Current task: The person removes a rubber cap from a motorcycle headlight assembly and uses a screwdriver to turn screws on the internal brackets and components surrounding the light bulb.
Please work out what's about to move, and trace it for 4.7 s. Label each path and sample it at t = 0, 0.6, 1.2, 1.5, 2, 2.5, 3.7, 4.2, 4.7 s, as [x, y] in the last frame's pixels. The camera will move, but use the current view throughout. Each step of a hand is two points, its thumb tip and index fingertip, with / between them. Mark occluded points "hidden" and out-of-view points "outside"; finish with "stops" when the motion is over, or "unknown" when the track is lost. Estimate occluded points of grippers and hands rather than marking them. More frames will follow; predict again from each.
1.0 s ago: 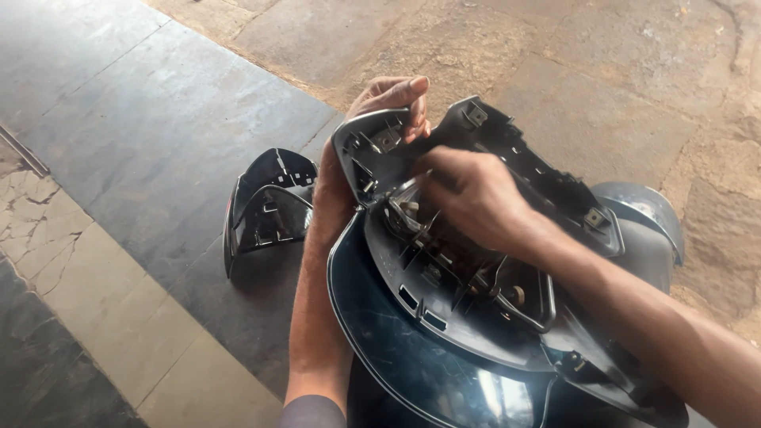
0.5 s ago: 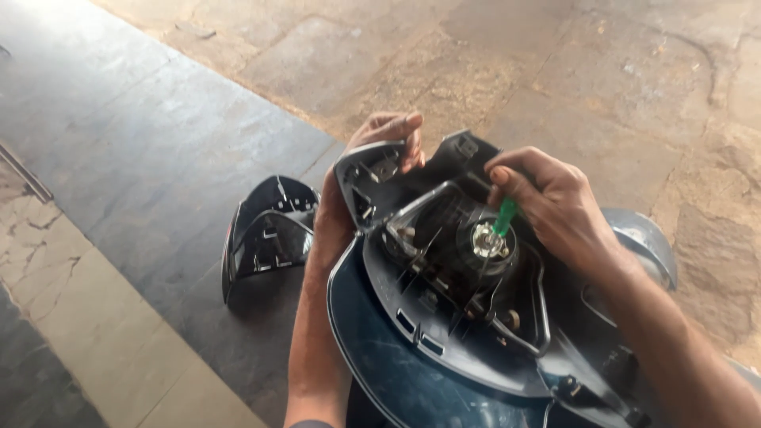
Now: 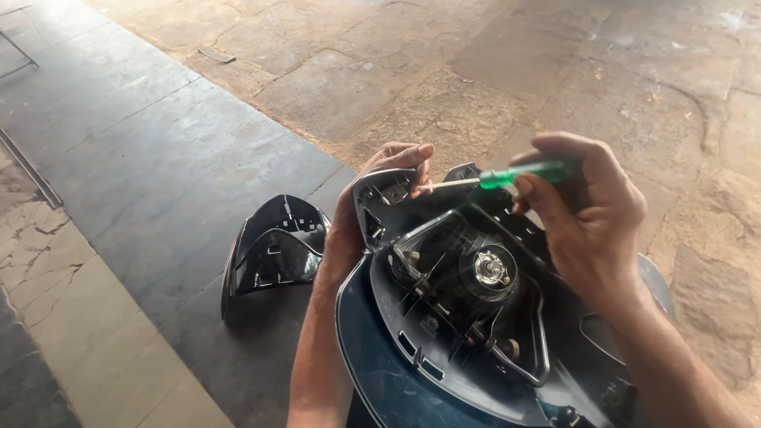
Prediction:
motorcycle headlight assembly with blue visor: [458, 307] [446, 305] [439, 304] [446, 307] [438, 302] [424, 286] [460, 308] [461, 309] [446, 304]
green-handled screwdriver: [502, 178] [396, 187] [498, 111] [507, 153] [472, 165] [572, 158] hidden hidden hidden
left hand: [419, 194]/[426, 147] [361, 174]/[400, 158] [395, 190]/[406, 154] [411, 150]/[406, 182] [397, 147]/[398, 171] [366, 157]/[375, 173] [421, 159]/[429, 157] [409, 180]/[423, 162] [398, 145]/[402, 177]
right hand: [521, 175]/[530, 148] [401, 192]/[379, 168] [511, 97]/[506, 84] [513, 139]/[519, 124] [473, 158]/[473, 146] [580, 144]/[583, 139] [656, 388]/[658, 401] [574, 354]/[579, 322] outside

